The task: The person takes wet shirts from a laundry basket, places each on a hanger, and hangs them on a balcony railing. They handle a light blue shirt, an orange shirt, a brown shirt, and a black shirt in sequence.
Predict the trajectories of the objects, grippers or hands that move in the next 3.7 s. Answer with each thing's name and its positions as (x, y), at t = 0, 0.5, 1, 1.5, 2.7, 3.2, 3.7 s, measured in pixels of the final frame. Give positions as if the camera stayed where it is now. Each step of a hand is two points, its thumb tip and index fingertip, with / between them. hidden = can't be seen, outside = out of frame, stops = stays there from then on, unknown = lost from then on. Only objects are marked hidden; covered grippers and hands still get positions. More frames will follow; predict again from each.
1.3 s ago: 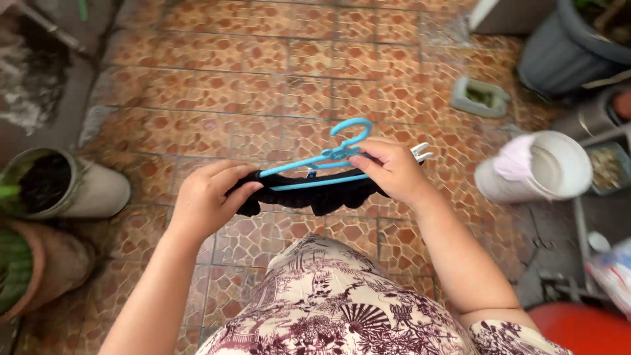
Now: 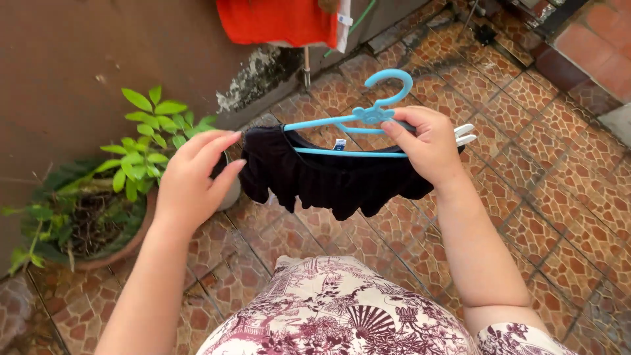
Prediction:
light blue plastic hanger: (363, 126) (304, 5) outside outside outside outside outside
black shirt: (330, 179) (284, 64) outside outside outside outside outside
left hand: (238, 160)/(238, 138) (230, 22)/(220, 15) outside outside outside outside outside
right hand: (385, 121)/(384, 124) (324, 0)/outside outside outside outside outside unknown

